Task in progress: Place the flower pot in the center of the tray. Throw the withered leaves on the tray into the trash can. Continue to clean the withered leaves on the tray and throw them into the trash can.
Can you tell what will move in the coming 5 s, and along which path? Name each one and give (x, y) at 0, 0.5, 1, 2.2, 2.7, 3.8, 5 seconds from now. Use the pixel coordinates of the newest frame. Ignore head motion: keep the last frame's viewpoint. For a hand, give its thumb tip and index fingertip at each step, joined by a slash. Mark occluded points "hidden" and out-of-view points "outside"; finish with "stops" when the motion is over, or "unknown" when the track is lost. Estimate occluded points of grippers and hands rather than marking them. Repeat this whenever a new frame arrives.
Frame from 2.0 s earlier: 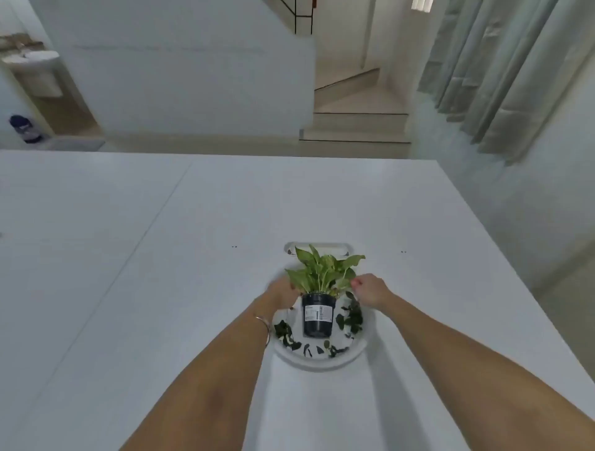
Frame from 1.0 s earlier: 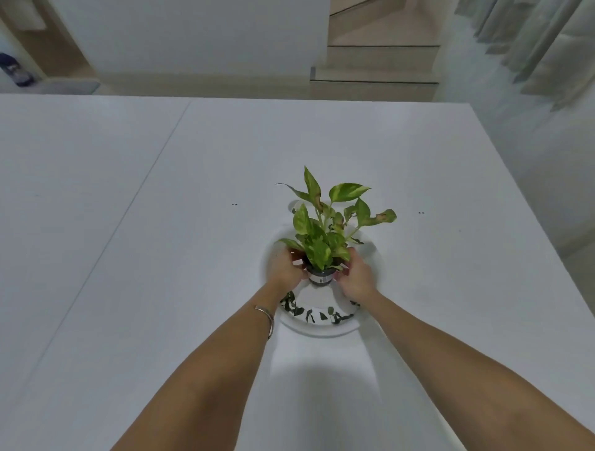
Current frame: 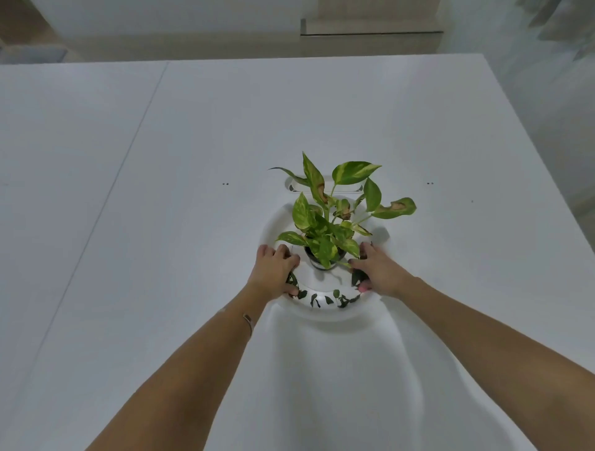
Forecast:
bunch of withered leaves with stem: (291, 278) (283, 295) (206, 417) outside outside stops
bunch of dark withered leaves: (359, 275) (361, 276) (308, 311) outside outside stops
left hand: (297, 290)/(294, 263) (297, 279)/(296, 276) (234, 307)/(232, 305) outside outside (154, 350)/(158, 336) (294, 264)/(290, 263)
right hand: (358, 282)/(350, 269) (370, 278)/(367, 278) (304, 286)/(312, 282) outside outside (270, 344)/(267, 327) (371, 267)/(363, 257)

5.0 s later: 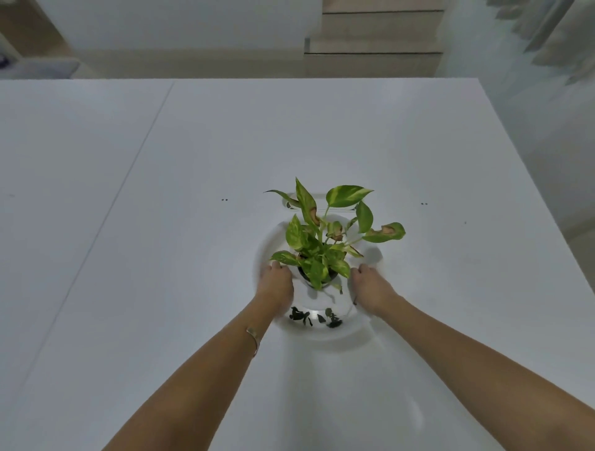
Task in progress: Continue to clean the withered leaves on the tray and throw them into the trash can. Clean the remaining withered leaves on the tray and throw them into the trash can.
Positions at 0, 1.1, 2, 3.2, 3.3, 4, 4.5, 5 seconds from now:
clump of withered leaf scraps: (297, 315) (292, 294) (95, 437) outside hidden hidden hidden hidden
clump of withered leaf scraps: (334, 321) (324, 306) (159, 395) outside hidden hidden hidden hidden
left hand: (288, 282)/(284, 280) (292, 301)/(291, 298) (103, 440)/(95, 442) outside outside outside (28, 444)/outside (273, 322)/(281, 315)
right hand: (364, 287)/(356, 276) (332, 307)/(328, 310) (179, 385)/(183, 390) outside outside outside (184, 394)/(184, 402) (346, 311)/(331, 298)

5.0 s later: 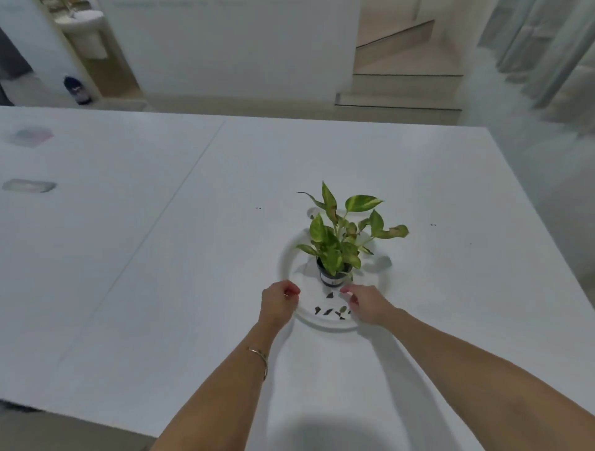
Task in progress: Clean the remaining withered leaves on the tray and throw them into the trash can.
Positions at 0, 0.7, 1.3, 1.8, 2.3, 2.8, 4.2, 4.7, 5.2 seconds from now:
pinch of small leaf bits: (322, 311) (329, 312) (332, 311) (333, 315) (321, 311) (324, 312) hidden hidden hidden
left hand: (292, 300)/(299, 296) (328, 307)/(319, 300) (319, 304)/(324, 308) (329, 304)/(336, 307) (314, 297)/(317, 302) (320, 308)/(322, 307) (300, 296)/(301, 297) (268, 307)/(266, 308) (268, 313)/(265, 314)
right hand: (355, 301)/(343, 291) (353, 303)/(350, 300) (352, 310)/(343, 313) (357, 310)/(349, 312) (351, 309)/(346, 313) (348, 313)/(350, 311) (353, 305)/(355, 302) (366, 308)/(360, 312) (358, 297)/(361, 305)

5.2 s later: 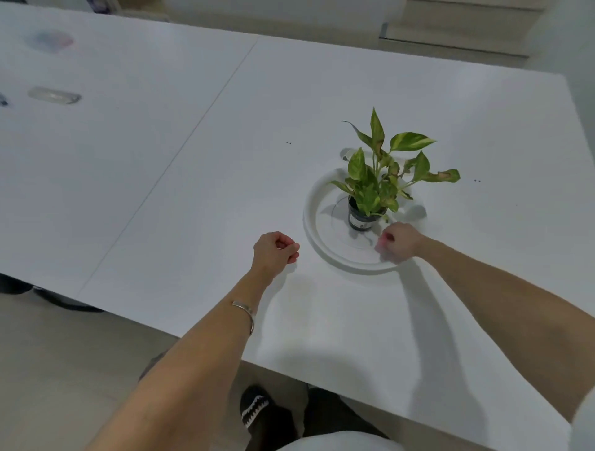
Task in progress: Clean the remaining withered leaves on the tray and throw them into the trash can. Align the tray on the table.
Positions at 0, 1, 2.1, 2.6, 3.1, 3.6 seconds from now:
green plant in black pot: (370, 196) (370, 196) (370, 196) (370, 196) (370, 196) (372, 182)
round white tray: (361, 221) (361, 221) (361, 221) (361, 221) (358, 225) (363, 205)
left hand: (294, 246)/(291, 247) (55, 438)/(38, 447) (99, 423)/(88, 434) (101, 303)/(91, 298) (326, 243)/(324, 252) (338, 211)/(333, 224)
right hand: (386, 243)/(389, 251) (85, 384)/(101, 385) (125, 393)/(125, 388) (185, 285)/(196, 292) (386, 266)/(401, 262) (389, 253)/(387, 248)

